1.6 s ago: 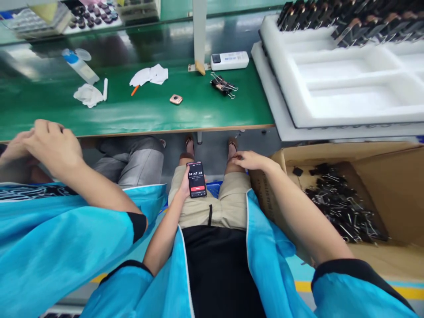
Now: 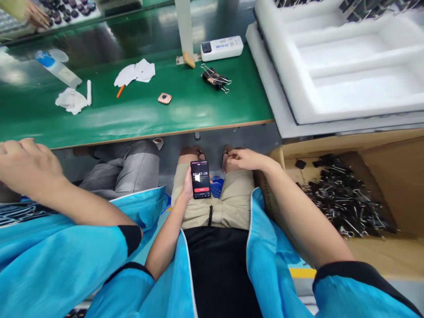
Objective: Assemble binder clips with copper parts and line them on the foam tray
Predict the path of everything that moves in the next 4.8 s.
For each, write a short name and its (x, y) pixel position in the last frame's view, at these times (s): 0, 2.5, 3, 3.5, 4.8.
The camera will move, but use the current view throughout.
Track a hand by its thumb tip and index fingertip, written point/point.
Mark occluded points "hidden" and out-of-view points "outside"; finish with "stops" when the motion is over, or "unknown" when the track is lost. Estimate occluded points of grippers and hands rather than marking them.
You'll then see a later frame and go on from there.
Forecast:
copper part with two binder clips attached: (215, 79) (215, 79) (215, 79) (215, 79) outside
square copper part: (164, 98) (164, 98) (164, 98) (164, 98) (179, 103)
right hand: (228, 160)/(226, 157) (224, 164)/(220, 162) (227, 160)/(224, 156) (259, 153)/(265, 166) outside

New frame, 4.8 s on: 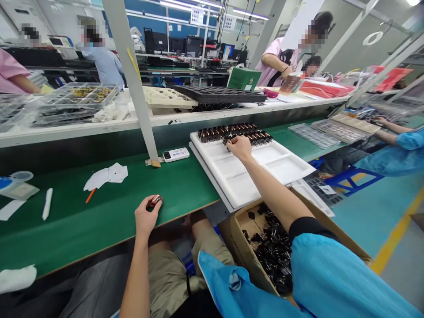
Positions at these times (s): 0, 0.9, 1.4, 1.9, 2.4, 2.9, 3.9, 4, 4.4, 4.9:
square copper part: (156, 201) (157, 198) (159, 198) (157, 199) (154, 199) (150, 205) (150, 204) (150, 196) (160, 193) (160, 195)
black binder clip: hidden hidden hidden hidden (276, 218) (170, 211) (160, 207) (156, 202) stops
left hand: (160, 200)/(158, 197) (163, 198)/(156, 194) (162, 199)/(156, 196) (161, 199)/(155, 197) (158, 197)/(153, 195) (148, 204)/(149, 203) (156, 200)/(153, 200) (156, 193)/(152, 192) (169, 193)/(160, 186) (167, 194)/(161, 190)
right hand: (230, 142)/(232, 144) (261, 233)/(263, 233) (248, 233)/(254, 234) unknown

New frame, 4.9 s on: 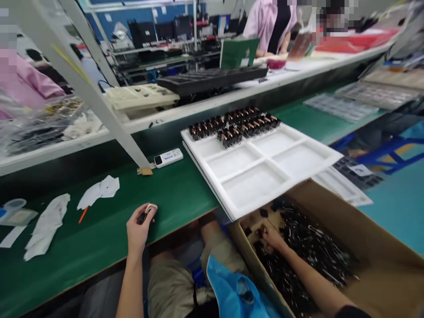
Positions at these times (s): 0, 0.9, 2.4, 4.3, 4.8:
square copper part: (151, 208) (154, 215) (212, 144) (218, 140) (218, 140)
black binder clip: (144, 217) (145, 221) (205, 140) (215, 137) (215, 137)
black binder clip: hidden (186, 238) (217, 150) (221, 146) (221, 146)
square copper part: hidden hidden (149, 200) (143, 203) (143, 205)
left hand: (156, 208)/(151, 204) (154, 216)/(155, 209) (146, 202)/(141, 198) (148, 206)/(142, 201) unknown
right hand: (266, 233)/(261, 232) (190, 228)/(193, 233) (221, 155)/(222, 148) (302, 205)/(300, 203) (274, 224)/(279, 225)

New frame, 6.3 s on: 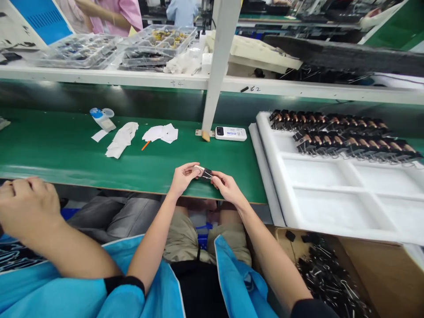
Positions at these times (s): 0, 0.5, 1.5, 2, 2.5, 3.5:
square copper part: (199, 170) (209, 166) (217, 165) (194, 177) (195, 179) (213, 177)
black binder clip: (207, 175) (205, 173) (207, 177) (189, 177) (189, 177) (198, 177)
left hand: (201, 170)/(200, 164) (198, 164)/(194, 156) (203, 166)/(196, 159) (203, 175)/(201, 169) (202, 176)/(202, 169) (206, 178)/(207, 174)
right hand: (212, 177)/(206, 174) (221, 207)/(215, 192) unknown

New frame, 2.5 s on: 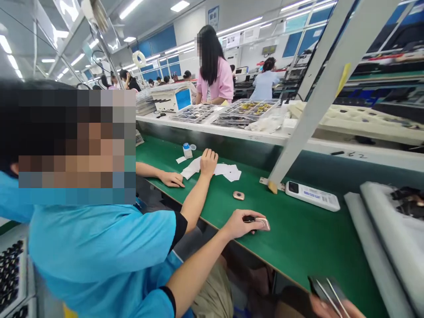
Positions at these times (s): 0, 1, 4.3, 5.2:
square copper part: (262, 223) (279, 232) outside outside
black binder clip: (250, 220) (260, 224) outside outside
black binder clip: hidden (280, 237) outside outside
square copper part: (238, 195) (238, 195) (259, 215) (260, 219)
black binder clip: hidden hidden outside (272, 225)
left hand: (268, 226)/(267, 219) (272, 232)/(273, 228) (265, 220)/(264, 212) (266, 224)/(265, 216)

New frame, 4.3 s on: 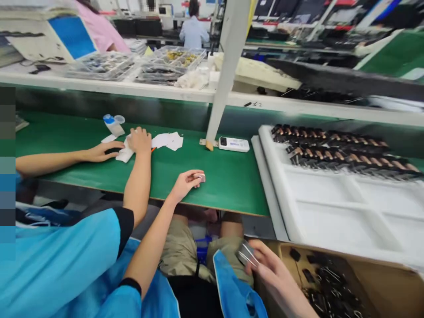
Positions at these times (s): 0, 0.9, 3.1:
black binder clip: (247, 254) (210, 181) (193, 186)
right hand: (244, 248)/(236, 237) (215, 182)/(208, 179) (237, 239)/(233, 228)

